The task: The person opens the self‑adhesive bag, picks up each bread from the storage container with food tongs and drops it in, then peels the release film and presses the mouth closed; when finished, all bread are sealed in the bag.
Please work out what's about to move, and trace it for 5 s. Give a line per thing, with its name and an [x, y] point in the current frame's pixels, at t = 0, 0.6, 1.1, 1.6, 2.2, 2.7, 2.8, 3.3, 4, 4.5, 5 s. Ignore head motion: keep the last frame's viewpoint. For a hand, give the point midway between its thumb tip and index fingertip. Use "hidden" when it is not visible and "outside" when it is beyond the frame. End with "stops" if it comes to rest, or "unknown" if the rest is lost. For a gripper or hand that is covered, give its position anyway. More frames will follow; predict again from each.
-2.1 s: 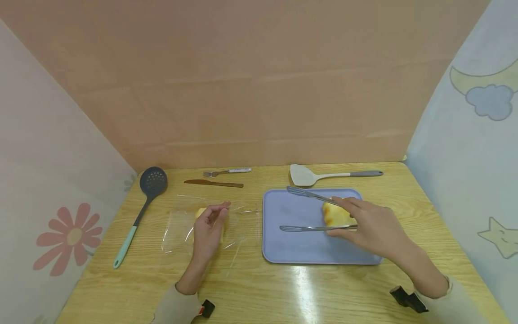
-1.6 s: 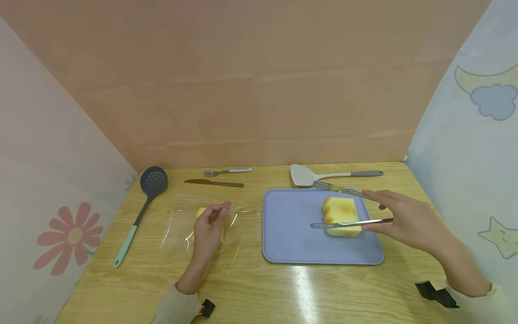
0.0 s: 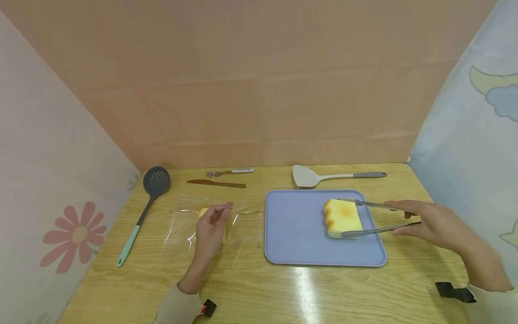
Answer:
metal food tongs: [392, 218] [374, 213] [359, 211] [339, 216] [318, 222] [305, 221] [303, 222] [303, 227] [294, 223] stops
thick yellow bread slice: [343, 219] [324, 209] [310, 206] [292, 209] [270, 211] [260, 213] [259, 215] [258, 220] [256, 223] stops
right hand: [398, 220] [378, 217] [363, 215] [345, 219] [319, 224] [308, 222] [305, 223] [305, 226] [302, 227] [301, 229] [299, 232]

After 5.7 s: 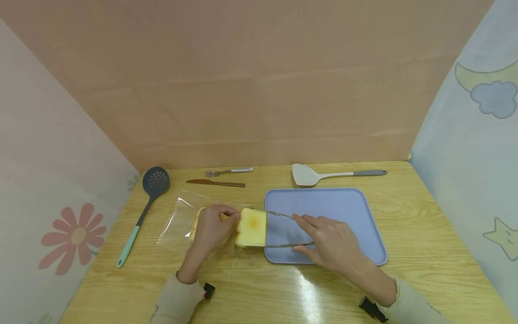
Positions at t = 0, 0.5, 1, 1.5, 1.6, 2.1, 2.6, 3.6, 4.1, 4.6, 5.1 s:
metal food tongs: [291, 230] [292, 230] [286, 233] [286, 234] [288, 235] [288, 233] [284, 231] [281, 230] [281, 230] [285, 230] [297, 229]
thick yellow bread slice: [252, 228] [252, 227] [246, 231] [243, 232] [244, 232] [243, 230] [237, 224] [234, 224] stops
right hand: [298, 236] [298, 234] [290, 238] [290, 239] [293, 239] [293, 238] [287, 235] [281, 234] [282, 235] [288, 234] [300, 232]

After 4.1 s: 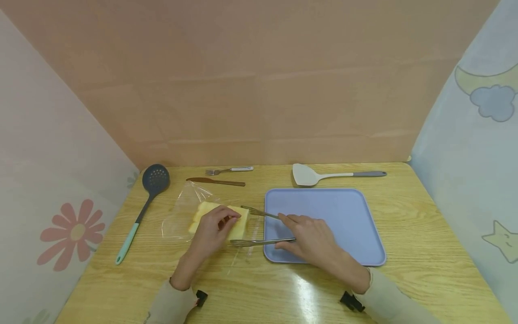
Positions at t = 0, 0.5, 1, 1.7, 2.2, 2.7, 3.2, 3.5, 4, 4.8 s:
metal food tongs: [280, 229] [284, 229] [297, 228] [328, 223] [362, 225] [393, 228] [413, 229] [420, 229] [416, 231] [416, 230]
left hand: [242, 220] [240, 222] [240, 222] [237, 219] [234, 217] [234, 217] [234, 217] [234, 217] [234, 217] [233, 208]
right hand: [281, 234] [287, 234] [299, 232] [330, 226] [365, 229] [401, 232] [422, 232] [428, 232] [424, 230] [428, 224]

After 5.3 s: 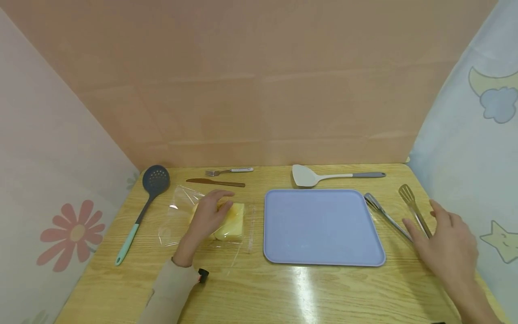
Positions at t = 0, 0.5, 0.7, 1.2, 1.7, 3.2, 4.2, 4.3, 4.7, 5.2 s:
thick yellow bread slice: [231, 222] [231, 222] [230, 222] [228, 226] [229, 218] [228, 205] [237, 204] [237, 205] [235, 209] [230, 199]
thick yellow bread slice: [196, 218] [196, 218] [197, 216] [194, 220] [202, 228] [230, 232] [232, 233] [232, 235] [231, 240] [236, 224]
clear self-adhesive plastic bag: [208, 222] [208, 222] [208, 222] [206, 224] [205, 226] [228, 223] [230, 228] [229, 230] [228, 233] [233, 217]
left hand: [235, 201] [238, 201] [238, 205] [233, 209] [222, 199] [208, 199] [216, 194] [217, 197] [219, 205] [211, 192]
right hand: [427, 212] [405, 217] [392, 220] [366, 224] [345, 227] [246, 232] [253, 222] [254, 221] [255, 219] [258, 213]

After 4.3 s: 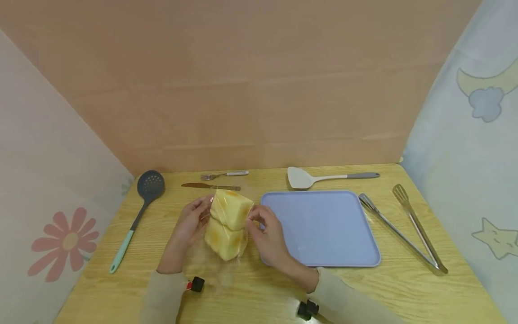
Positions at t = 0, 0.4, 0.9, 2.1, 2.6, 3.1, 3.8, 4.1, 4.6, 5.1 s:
thick yellow bread slice: [231, 210] [230, 214] [225, 204] [214, 207] [215, 217] [221, 220] [225, 221] [227, 221] [227, 222] [232, 226]
thick yellow bread slice: [226, 240] [225, 246] [229, 230] [218, 226] [221, 244] [225, 250] [227, 253] stops
clear self-adhesive plastic bag: [225, 234] [224, 237] [229, 221] [219, 215] [220, 224] [223, 226] [227, 227] [228, 227] [228, 228] [230, 232]
left hand: [212, 201] [214, 210] [206, 197] [184, 192] [182, 196] [189, 197] [196, 198] [198, 194] [196, 185] [249, 194]
right hand: [249, 225] [251, 223] [253, 217] [259, 208] [260, 210] [258, 197] [265, 187] [265, 185] [262, 184] [260, 190]

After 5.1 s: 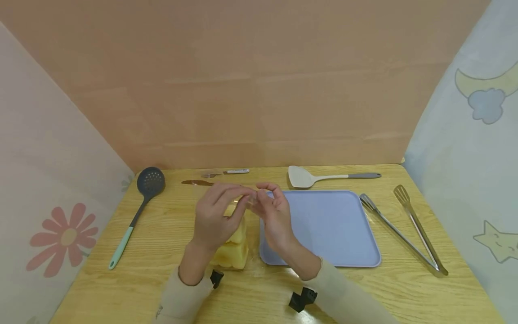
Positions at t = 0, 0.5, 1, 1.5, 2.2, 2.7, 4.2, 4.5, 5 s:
thick yellow bread slice: [231, 225] [237, 234] [238, 236] [237, 235] [236, 234] [233, 227] [226, 223] stops
thin clear release film strip: hidden hidden hidden hidden hidden hidden [234, 190] [234, 191] [223, 184]
left hand: [250, 193] [257, 192] [256, 193] [254, 197] [244, 200] [242, 194] [218, 185] [218, 193] [195, 185]
right hand: [261, 189] [255, 196] [253, 201] [251, 201] [247, 207] [247, 203] [261, 192] stops

